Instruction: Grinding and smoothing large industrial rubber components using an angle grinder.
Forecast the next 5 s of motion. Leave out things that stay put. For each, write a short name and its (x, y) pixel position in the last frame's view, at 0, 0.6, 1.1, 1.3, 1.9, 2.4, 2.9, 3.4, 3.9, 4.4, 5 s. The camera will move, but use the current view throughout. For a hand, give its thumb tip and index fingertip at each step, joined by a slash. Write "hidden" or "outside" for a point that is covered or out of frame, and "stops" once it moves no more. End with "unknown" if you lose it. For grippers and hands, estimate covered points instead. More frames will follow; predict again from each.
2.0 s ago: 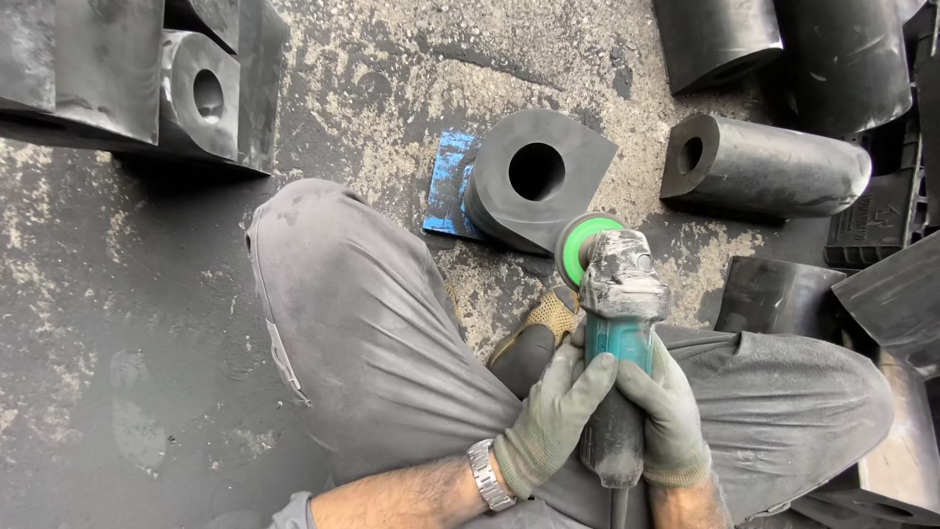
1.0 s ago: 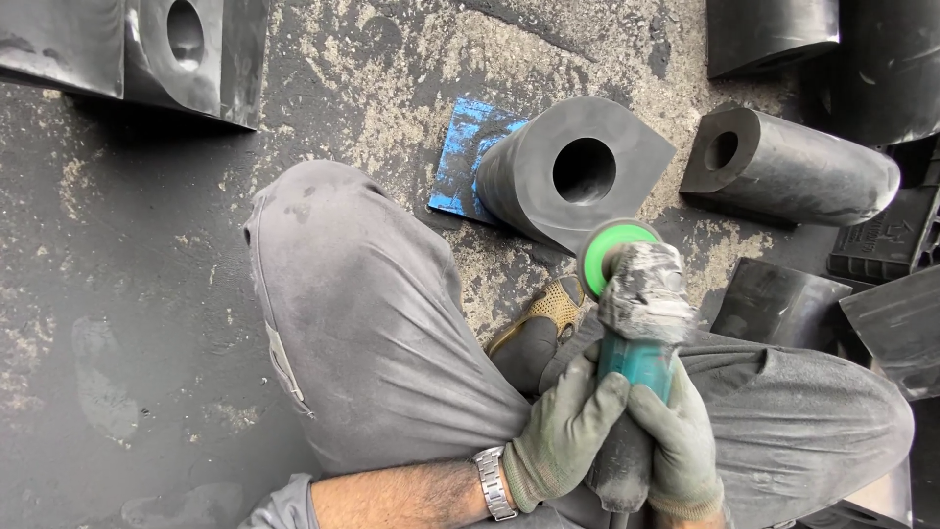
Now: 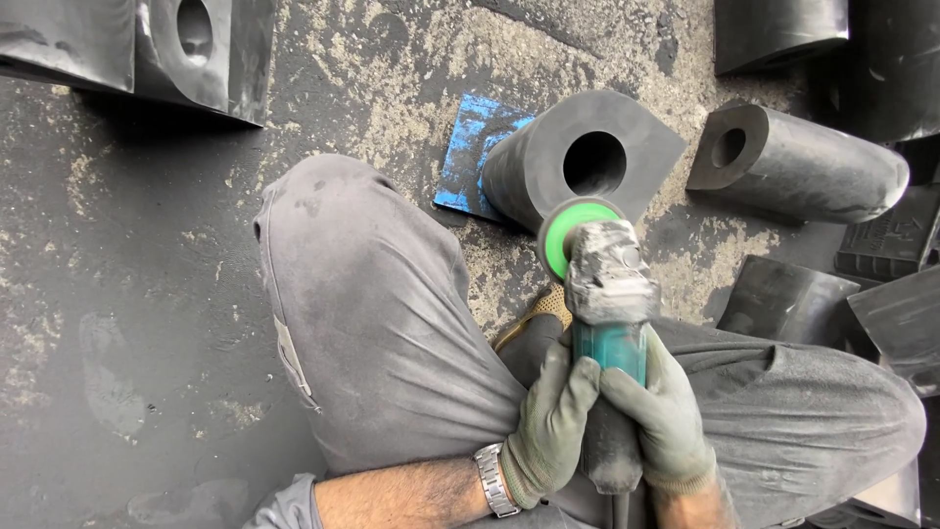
teal angle grinder with green disc: (609, 338) (628, 352) (625, 338) (635, 358) (615, 333) (619, 349) (631, 316) (663, 362) (655, 343) (654, 350) (651, 370)
left hand: (599, 371)/(603, 364) (596, 371)/(601, 368) (575, 370)/(603, 357) (618, 378)/(612, 370) (600, 356)/(598, 351) (593, 366)/(594, 356) (595, 327)/(601, 326) (658, 390)/(636, 361) (644, 363)/(629, 351) (637, 380)/(619, 381) (640, 402)/(623, 396)
right hand: (607, 372)/(602, 320) (627, 384)/(621, 329) (627, 370)/(617, 319) (637, 387)/(629, 338) (615, 362)/(607, 316) (614, 378)/(609, 335) (628, 343)/(618, 299) (676, 364)/(655, 337) (660, 345)/(637, 325) (657, 359)/(634, 342) (654, 374)/(635, 349)

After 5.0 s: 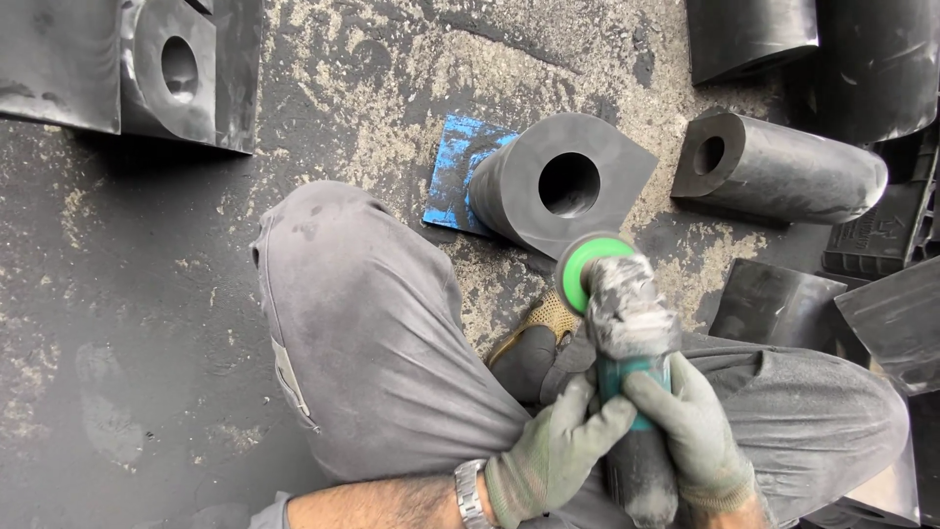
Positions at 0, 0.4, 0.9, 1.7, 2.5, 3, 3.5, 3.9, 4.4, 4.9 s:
teal angle grinder with green disc: (633, 372) (642, 369) (628, 366) (614, 361) (642, 380) (612, 359) (607, 354) (594, 346) (588, 337) (577, 323)
left hand: (621, 405)/(608, 398) (626, 406)/(606, 389) (616, 397)/(594, 380) (589, 405)/(573, 378) (645, 433)/(614, 374) (610, 403)/(580, 355) (607, 402)/(576, 346) (602, 397)/(573, 348) (596, 384)/(566, 344) (585, 369)/(559, 347)
right hand: (636, 375)/(618, 351) (648, 375)/(623, 357) (633, 371)/(614, 350) (611, 368)/(592, 343) (639, 376)/(615, 375) (606, 358)/(591, 342) (605, 351)/(587, 338) (589, 343)/(575, 325) (586, 335)/(572, 321) (575, 321)/(561, 306)

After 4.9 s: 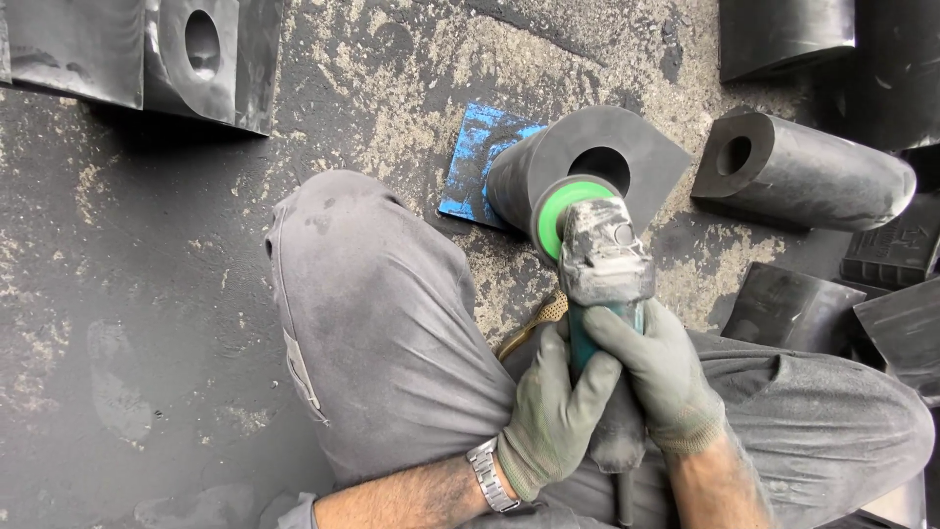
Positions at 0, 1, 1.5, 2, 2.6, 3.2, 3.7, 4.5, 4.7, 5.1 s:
teal angle grinder with green disc: (604, 317) (636, 357) (713, 380) (722, 380) (745, 392) (743, 395) (731, 391) (673, 335) (623, 258) (492, 201)
black D-shaped rubber block with bore: (583, 170) (583, 170) (583, 170) (583, 170) (583, 170) (604, 181) (574, 179) (571, 171) stops
left hand: (613, 364)/(582, 341) (647, 406)/(607, 355) (683, 414)/(666, 364) (656, 273)/(651, 190) (651, 298)/(675, 225) (612, 258)/(599, 209) (567, 106)/(503, 134) (514, 47)/(481, 46) outside outside
right hand: (602, 315)/(586, 299) (640, 349)/(616, 337) (745, 383)/(696, 349) (767, 387)/(703, 353) (788, 391)/(720, 366) (785, 390)/(721, 363) (771, 389)/(701, 369) (691, 321)/(646, 306) (612, 242)/(598, 233) (463, 188)/(469, 189)

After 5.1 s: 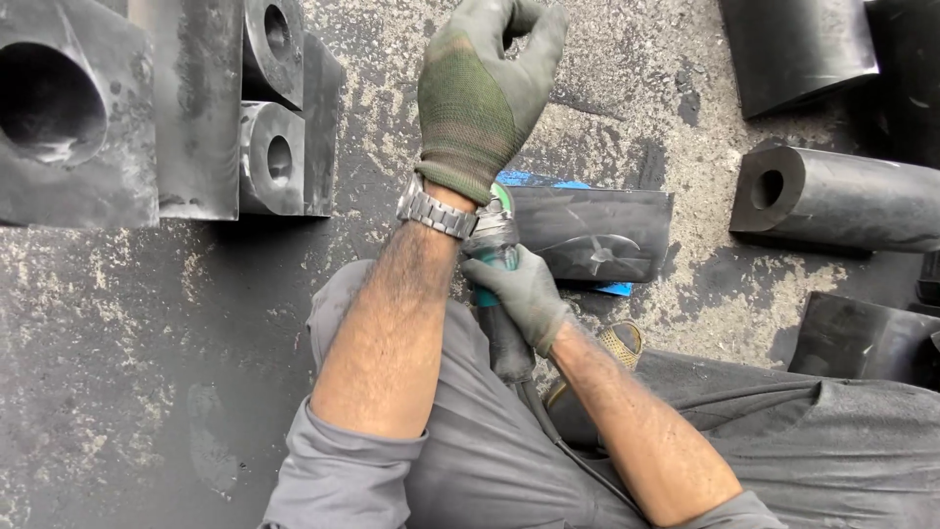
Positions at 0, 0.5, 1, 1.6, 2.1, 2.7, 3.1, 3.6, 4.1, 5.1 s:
teal angle grinder with green disc: (496, 272) (481, 275) (528, 265) (532, 267) (505, 271) (564, 267) (630, 272) (632, 281) (885, 319) outside
black D-shaped rubber block with bore: (576, 235) (576, 235) (576, 235) (576, 235) (576, 235) (576, 235) (576, 235) (576, 235) (585, 256) (518, 232)
left hand: (555, 5)/(539, 22) (550, 28)/(529, 40) (562, 33)/(536, 44) (560, 34)/(536, 43) (577, 42)/(552, 51) (619, 43)/(591, 51) (660, 48)/(628, 52) (686, 72)/(649, 76) (646, 197)/(608, 201) (527, 250)/(529, 238)
right hand: (467, 265)/(476, 261) (450, 263)/(464, 260) (509, 249)/(509, 251) (512, 253)/(515, 254) (483, 259)/(489, 258) (549, 250)/(550, 248) (619, 253)/(615, 252) (621, 263)/(613, 259) (926, 302)/(865, 275) outside/(927, 369)

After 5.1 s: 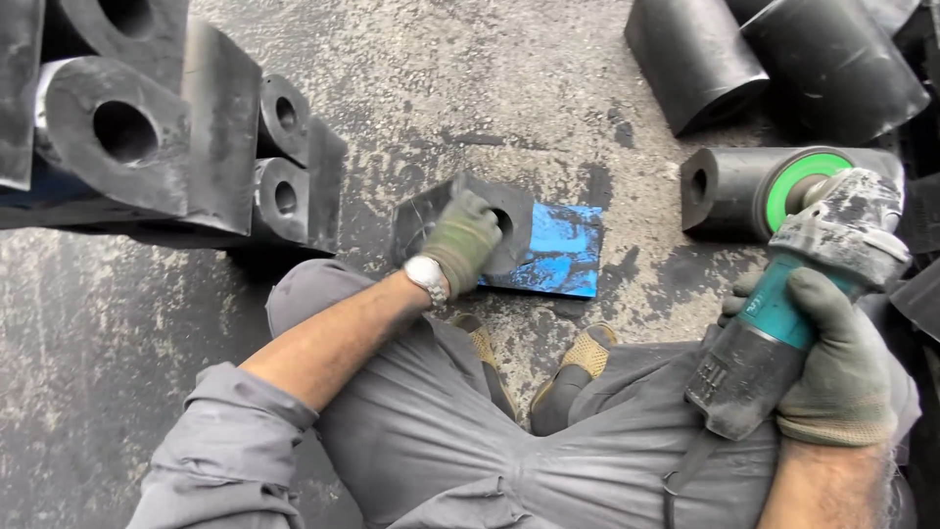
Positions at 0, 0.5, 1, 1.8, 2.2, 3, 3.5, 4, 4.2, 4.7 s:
teal angle grinder with green disc: (793, 294) (757, 297) (731, 288) (733, 295) (754, 311) (780, 318) (687, 355) (602, 403) (595, 402) (615, 403)
black D-shaped rubber block with bore: (463, 231) (390, 230) (381, 224) (557, 246) (554, 230) (561, 236) (549, 227) (554, 230) (561, 234) (558, 240)
left hand: (473, 245)/(475, 236) (433, 214)/(384, 219) (420, 217)/(390, 222) (541, 258)/(547, 264) (529, 217)/(548, 223) (600, 276)/(601, 205) (527, 290)/(552, 172) (543, 208)/(545, 158) (549, 201)/(541, 187) (545, 207)/(549, 187)
right hand: (800, 280)/(779, 263) (756, 279)/(741, 265) (733, 272)/(713, 265) (731, 274)/(713, 265) (754, 287)/(740, 277) (786, 300)/(767, 287) (683, 342)/(668, 334) (581, 397)/(575, 396) (570, 398)/(568, 398) (593, 395)/(590, 401)

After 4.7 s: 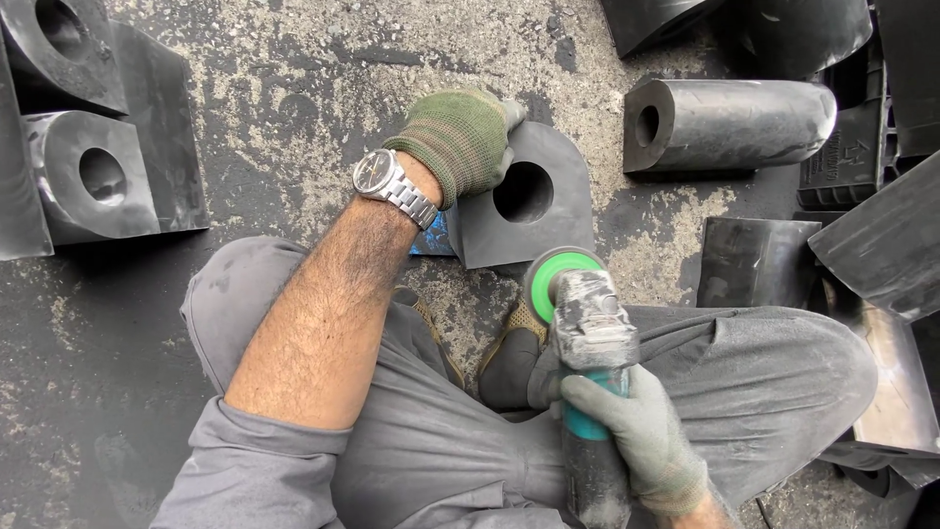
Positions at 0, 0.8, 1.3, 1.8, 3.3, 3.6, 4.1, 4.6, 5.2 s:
teal angle grinder with green disc: (593, 386) (626, 375) (627, 374) (610, 356) (547, 365) (600, 359) (610, 357) (606, 354) (598, 365)
left hand: (503, 153)/(506, 125) (508, 151)/(516, 123) (507, 156)/(518, 121) (507, 153)/(517, 123) (511, 138)/(517, 123) (510, 145)/(512, 127) (511, 151)/(514, 127) (502, 126)/(501, 123) (500, 129)/(501, 122)
right hand: (571, 383)/(564, 383) (609, 367)/(595, 371) (609, 363)/(598, 358) (593, 346)/(584, 343) (521, 369)/(522, 356) (581, 351)/(573, 355) (590, 350)/(585, 348) (585, 345)/(579, 345) (577, 363)/(572, 356)

